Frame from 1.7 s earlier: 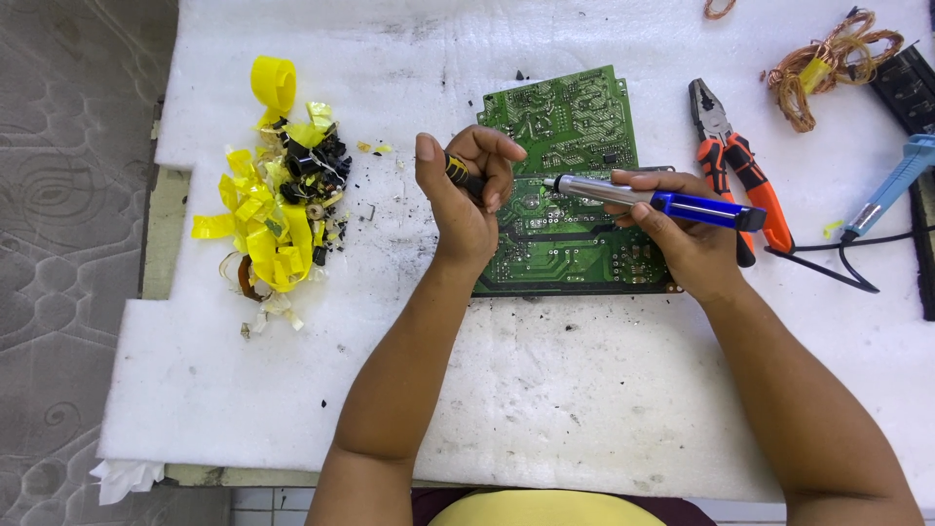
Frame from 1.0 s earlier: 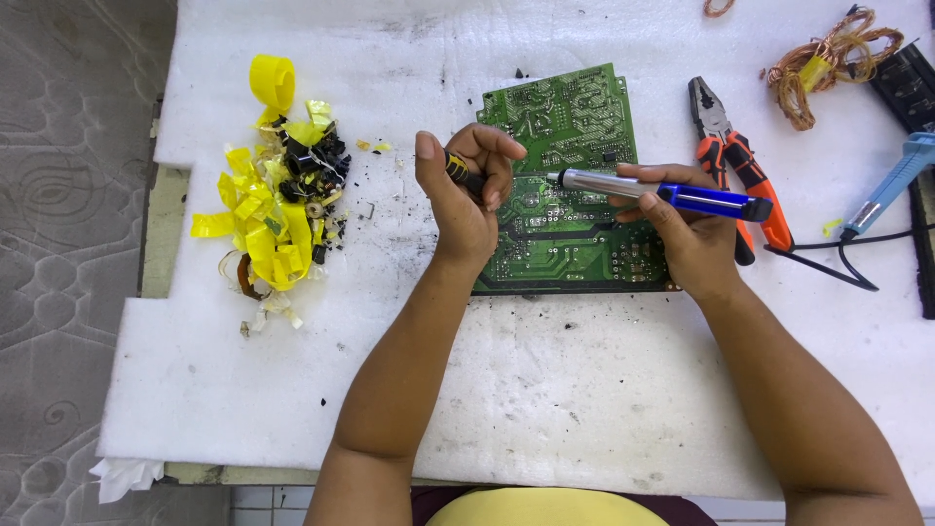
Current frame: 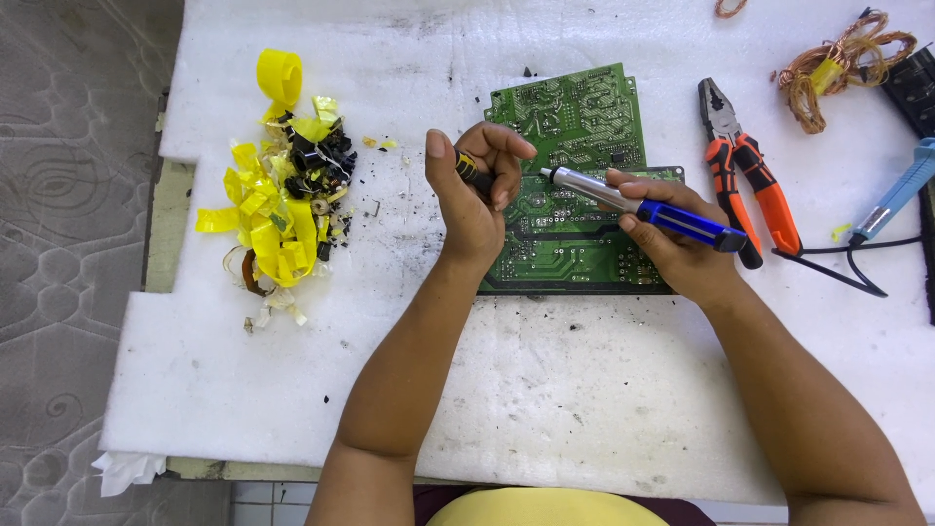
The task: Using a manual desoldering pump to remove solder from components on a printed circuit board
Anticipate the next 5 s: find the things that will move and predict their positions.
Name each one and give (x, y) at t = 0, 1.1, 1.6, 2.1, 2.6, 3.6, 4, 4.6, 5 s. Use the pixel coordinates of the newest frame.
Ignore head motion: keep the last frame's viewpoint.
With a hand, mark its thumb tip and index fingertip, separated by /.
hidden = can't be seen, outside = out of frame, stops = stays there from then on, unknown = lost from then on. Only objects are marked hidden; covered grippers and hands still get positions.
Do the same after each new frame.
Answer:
blue and silver desoldering pump: (641, 209) (642, 213) (644, 210) (652, 205) (662, 204) (698, 189) (698, 193) (702, 193) (708, 190)
right hand: (621, 217)/(629, 188) (620, 221)/(622, 196) (623, 217)/(625, 192) (634, 207)/(636, 185) (648, 203)/(647, 186) (691, 179)/(690, 169) (688, 183)/(691, 170) (696, 181)/(698, 167) (703, 179)/(703, 165)

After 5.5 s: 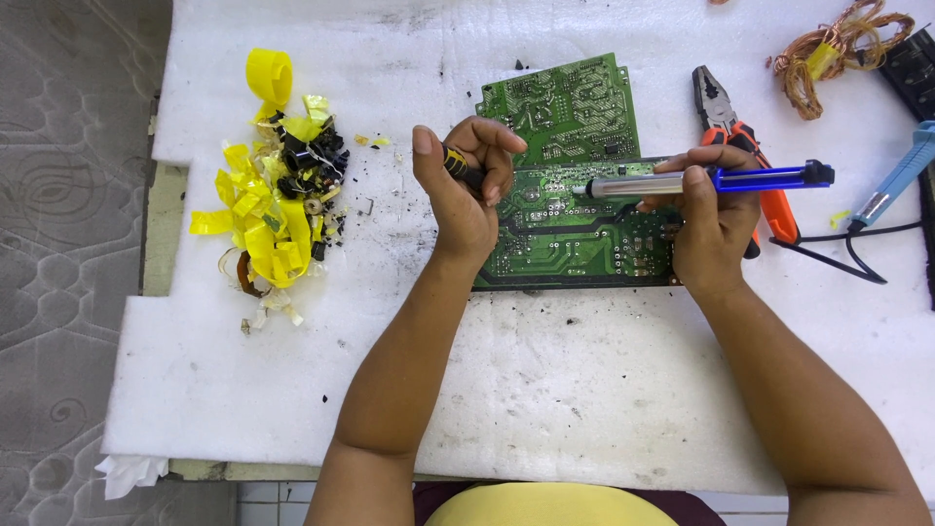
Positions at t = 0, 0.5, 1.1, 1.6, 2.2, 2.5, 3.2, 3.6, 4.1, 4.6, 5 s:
blue and silver desoldering pump: (704, 181) (711, 177) (719, 176) (724, 180) (735, 176) (737, 175) (748, 172) (747, 177) (732, 176) stops
right hand: (700, 168)/(700, 156) (704, 161)/(706, 153) (717, 161)/(717, 152) (726, 158)/(722, 152) (743, 154)/(736, 142) (743, 156)/(737, 142) (757, 152)/(752, 138) (758, 155)/(745, 144) (738, 159)/(724, 149) (727, 158)/(710, 155) (737, 157)/(718, 156)

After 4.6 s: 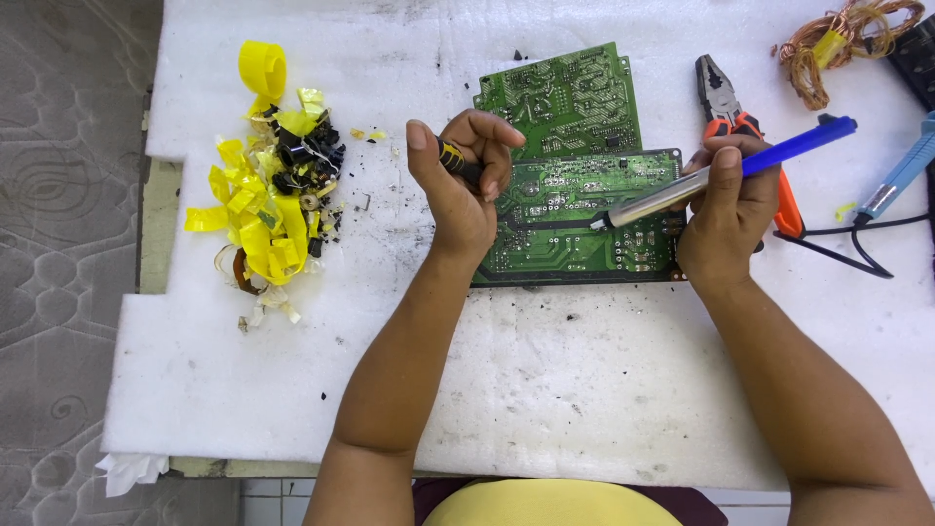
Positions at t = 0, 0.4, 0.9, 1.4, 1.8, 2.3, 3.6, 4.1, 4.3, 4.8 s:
blue and silver desoldering pump: (726, 172) (732, 169) (724, 170) (720, 169) (712, 171) (698, 174) (670, 186) (659, 189) (653, 198) (654, 195)
right hand: (731, 150)/(714, 147) (741, 149)/(721, 148) (734, 149)/(714, 146) (729, 150)/(713, 148) (718, 150)/(700, 148) (705, 156)/(687, 156) (673, 172)/(666, 161) (665, 175)/(656, 164) (658, 183)/(647, 176) (659, 181)/(648, 171)

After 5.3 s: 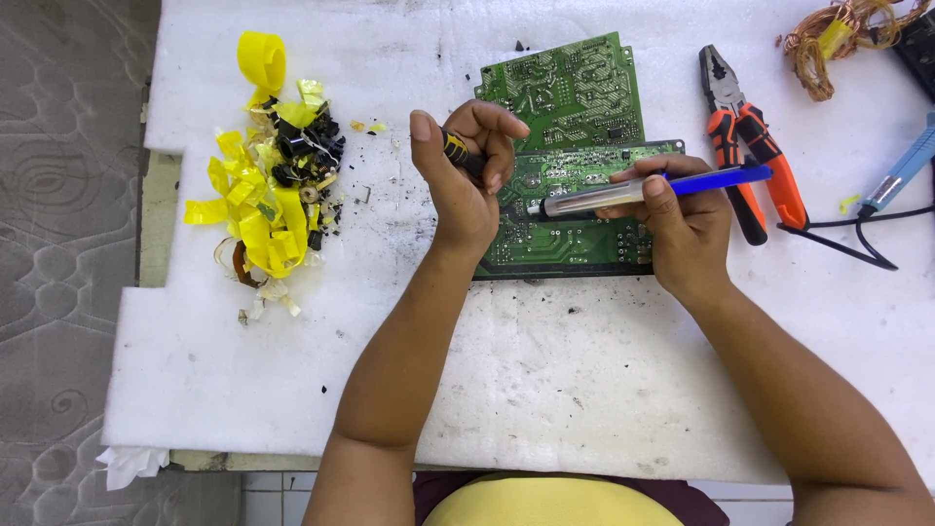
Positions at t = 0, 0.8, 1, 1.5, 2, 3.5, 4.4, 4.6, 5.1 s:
blue and silver desoldering pump: (652, 188) (649, 195) (655, 192) (678, 171) (677, 175) (726, 143) (737, 144) (738, 150) (743, 142)
right hand: (656, 174)/(644, 165) (648, 181)/(632, 177) (655, 172)/(639, 171) (688, 149)/(664, 151) (684, 149)/(661, 157) (738, 111)/(712, 121) (754, 114)/(720, 120) (750, 112)/(722, 127) (756, 105)/(729, 121)

